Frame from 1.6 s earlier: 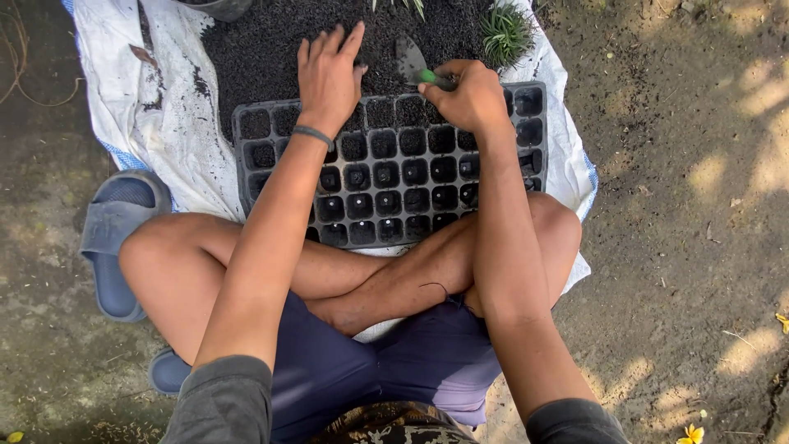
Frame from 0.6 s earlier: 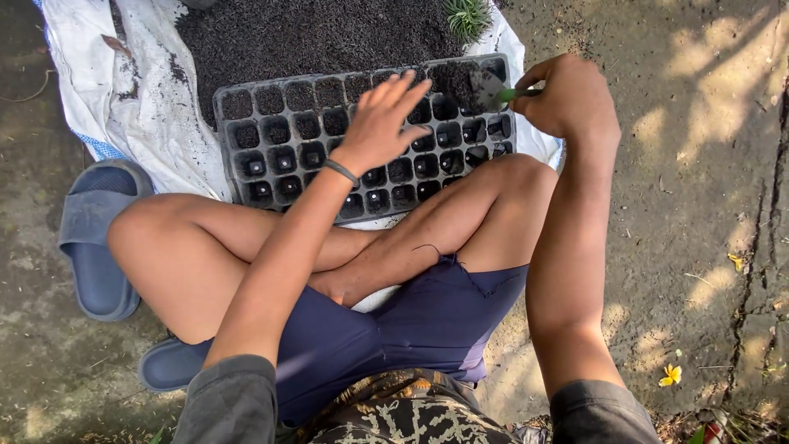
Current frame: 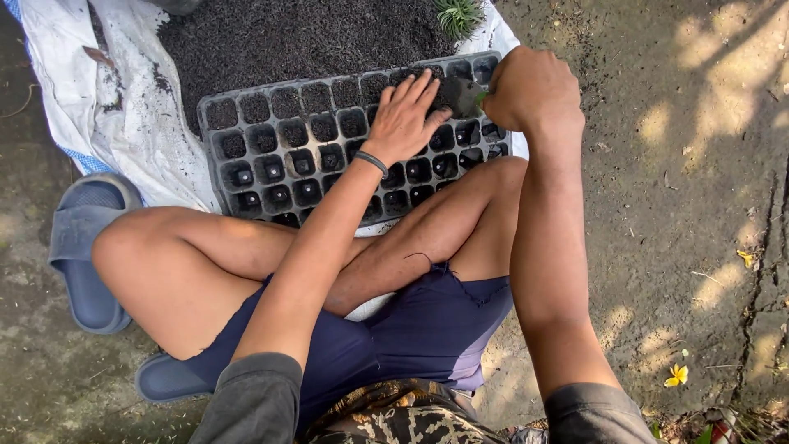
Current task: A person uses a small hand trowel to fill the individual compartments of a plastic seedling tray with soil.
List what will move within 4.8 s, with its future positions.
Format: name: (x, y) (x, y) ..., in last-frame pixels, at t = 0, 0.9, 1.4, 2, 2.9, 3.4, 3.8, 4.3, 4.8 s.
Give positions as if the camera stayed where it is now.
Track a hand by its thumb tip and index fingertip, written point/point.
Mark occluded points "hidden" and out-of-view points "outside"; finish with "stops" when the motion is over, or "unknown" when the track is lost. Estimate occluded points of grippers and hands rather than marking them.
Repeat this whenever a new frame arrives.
small hand trowel with green and black handle: (475, 99) (463, 83) (479, 92) (471, 54) (473, 57) (457, 52) (444, 55) (434, 57) (378, 62)
left hand: (447, 109)/(432, 79) (380, 76)/(386, 59) (370, 56)/(363, 36) (446, 103)/(409, 57) (449, 128)/(428, 81) (411, 134)/(387, 87) (359, 125)/(316, 90) (375, 127)/(344, 92) (322, 59)/(282, 25)
right hand: (503, 106)/(499, 94) (501, 95)/(492, 84) (514, 108)/(508, 92) (491, 79)/(493, 63) (490, 80)/(494, 63) (479, 77)/(482, 61) (467, 80)/(470, 65) (462, 79)/(455, 62) (406, 76)/(399, 72)

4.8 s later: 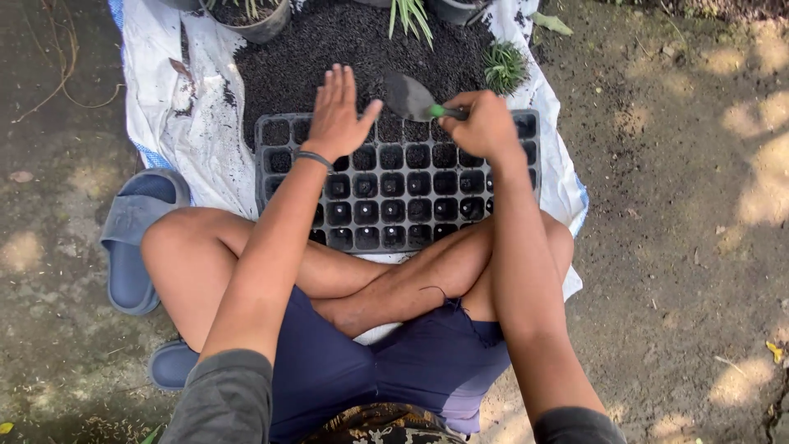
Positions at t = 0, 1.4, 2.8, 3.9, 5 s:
small hand trowel with green and black handle: (427, 106) (432, 171) (409, 207) (371, 184) (415, 187)
left hand: (377, 98)/(346, 65) (372, 182)/(355, 146) (369, 191)/(364, 181) (369, 177)/(372, 163) (374, 193)/(353, 172)
right hand: (451, 121)/(444, 117) (452, 188)/(453, 172) (424, 214)/(424, 200) (395, 191)/(398, 181) (446, 202)/(445, 194)

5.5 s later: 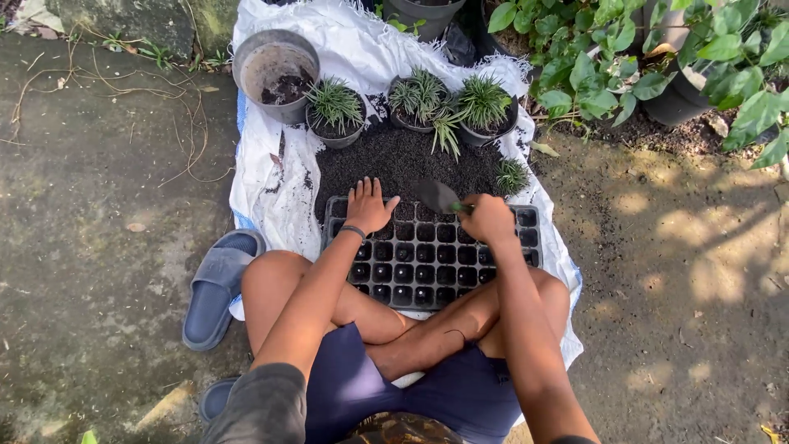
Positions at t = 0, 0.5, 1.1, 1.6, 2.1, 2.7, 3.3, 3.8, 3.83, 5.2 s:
small hand trowel with green and black handle: (449, 202) (427, 199) (437, 202) (450, 213) (465, 242) (473, 246) (440, 238) (461, 241) (461, 240) (460, 222)
left hand: (397, 195)/(375, 181) (413, 190)/(395, 172) (406, 221)/(394, 199) (393, 239)/(385, 217) (400, 244)/(398, 223) (402, 246)/(397, 224) (408, 263)/(415, 228) (419, 267)/(414, 238) (420, 267)/(413, 237) (417, 259)/(411, 232)
right hand: (462, 216)/(461, 208) (438, 211)/(439, 204) (445, 216)/(450, 207) (467, 227)/(467, 216) (484, 253)/(481, 241) (492, 259)/(489, 248) (455, 240)/(454, 234) (480, 245)/(479, 241) (479, 245)/(478, 241) (477, 240)/(479, 231)

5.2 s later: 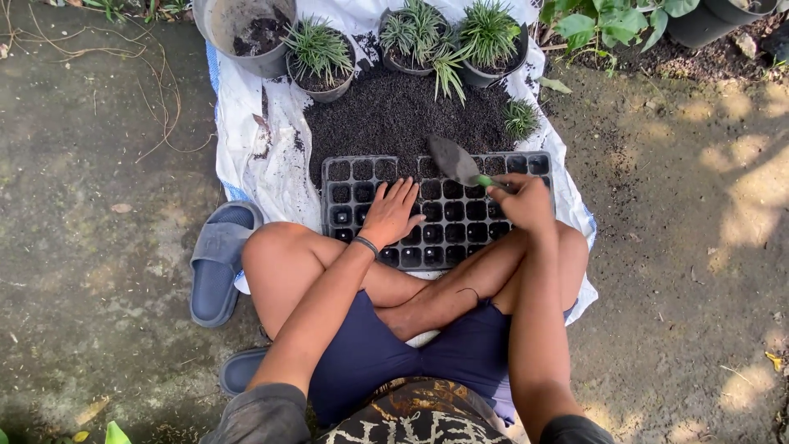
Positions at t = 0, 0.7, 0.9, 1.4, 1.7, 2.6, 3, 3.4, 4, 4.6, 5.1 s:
small hand trowel with green and black handle: (472, 174) (458, 172) (457, 172) (460, 170) (485, 155) (442, 163) (453, 164) (467, 174) (476, 194) (459, 196) (472, 189)
left hand: (424, 214)/(417, 184) (417, 210)/(409, 182) (417, 212)/(406, 184) (417, 215)/(407, 189) (422, 196)/(405, 170) (433, 159)/(415, 136) (430, 186)/(424, 159) (408, 220)/(400, 196) (399, 199)/(395, 181) (433, 232)/(426, 198) (427, 227)/(414, 189)
right hand: (490, 193)/(491, 183) (469, 190)/(473, 182) (469, 191)/(471, 183) (472, 190)/(475, 180) (488, 180)/(492, 168) (458, 177)/(459, 169) (468, 180)/(471, 170) (486, 190)/(489, 179) (498, 201)/(496, 191) (481, 187)/(481, 195) (488, 181)/(487, 182)

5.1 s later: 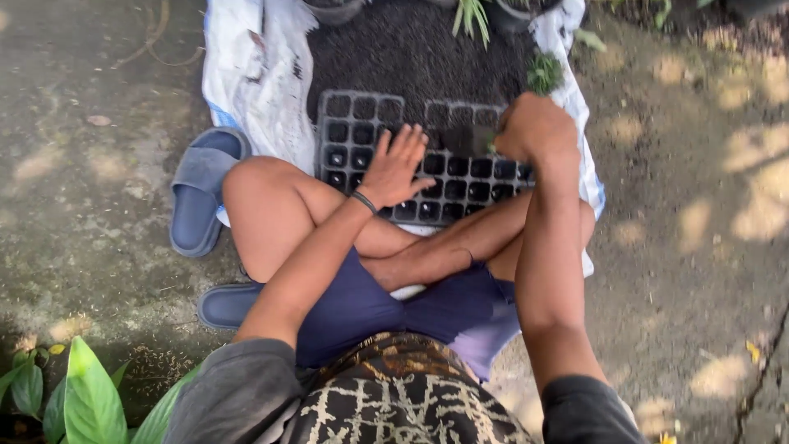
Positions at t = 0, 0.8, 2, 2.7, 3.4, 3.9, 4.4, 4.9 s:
small hand trowel with green and black handle: (488, 143) (474, 115) (479, 115) (485, 108) (483, 92) (509, 62) (492, 59) (471, 71)
left hand: (433, 181)/(424, 137) (451, 167)/(432, 137) (432, 174)/(411, 140) (442, 131)/(416, 102) (359, 75)/(317, 67) (370, 73)/(330, 64) (371, 72)/(336, 59) (414, 81)/(382, 55)
right hand: (508, 136)/(506, 137) (493, 135)/(496, 124) (494, 137)/(497, 123) (498, 131)/(501, 118) (487, 122)/(494, 109) (510, 84)/(514, 80) (485, 90)/(489, 82) (473, 101)/(473, 91)

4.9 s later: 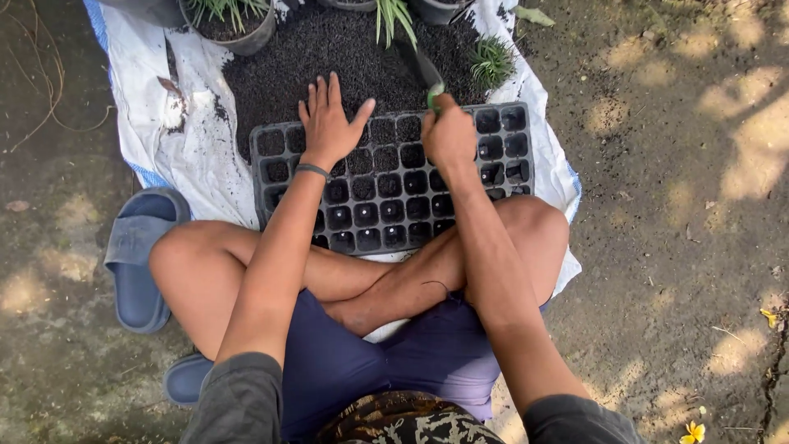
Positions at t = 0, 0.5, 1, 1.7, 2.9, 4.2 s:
small hand trowel with green and black handle: (430, 83) (434, 78) (441, 64) (436, 70) (394, 144) (374, 160)
left hand: (370, 103)/(331, 76) (351, 88)/(307, 65) (367, 62)/(317, 29) (413, 70)/(400, 28) (299, 178)/(300, 141) (362, 199)/(331, 148)
right hand: (437, 116)/(436, 103) (439, 109)/(440, 95) (448, 88)/(447, 77) (440, 83)/(438, 88) (419, 155)/(415, 137) (408, 168)/(391, 146)

